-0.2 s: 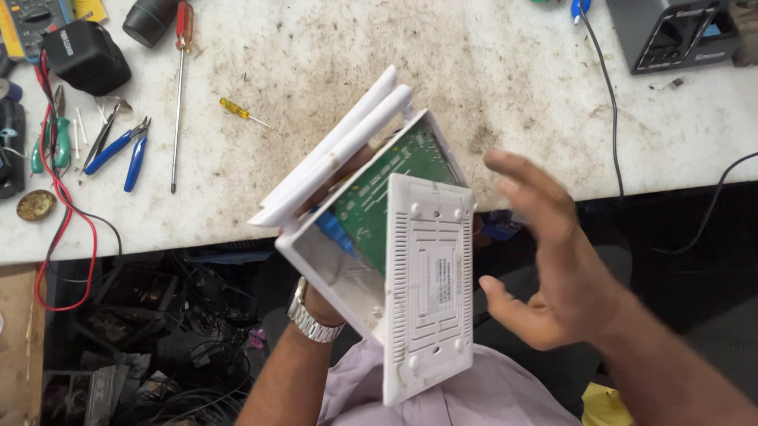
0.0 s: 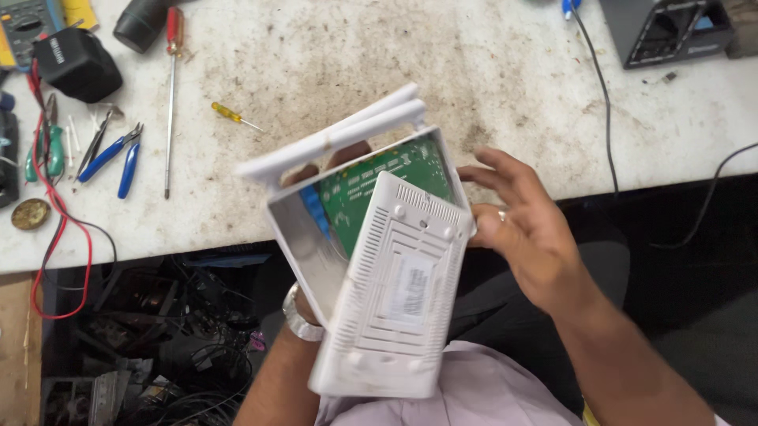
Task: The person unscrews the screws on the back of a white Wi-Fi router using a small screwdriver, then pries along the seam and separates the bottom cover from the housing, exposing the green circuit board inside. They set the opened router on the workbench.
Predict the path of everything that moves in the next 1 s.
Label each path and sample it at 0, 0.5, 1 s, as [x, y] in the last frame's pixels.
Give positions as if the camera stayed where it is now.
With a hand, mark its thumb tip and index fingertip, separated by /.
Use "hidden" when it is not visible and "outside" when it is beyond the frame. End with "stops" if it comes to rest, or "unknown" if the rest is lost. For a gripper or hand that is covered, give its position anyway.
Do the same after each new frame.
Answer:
white router housing with antennas and green circuit board: [361, 213] [431, 124] [398, 136]
white vented router bottom cover: [393, 288] [370, 149] [343, 128]
left hand: [373, 271]/[371, 197] [345, 197]/[346, 162] [314, 107]/[292, 93]
right hand: [490, 219]/[479, 156] [488, 172]/[501, 140] [460, 206]/[468, 148]

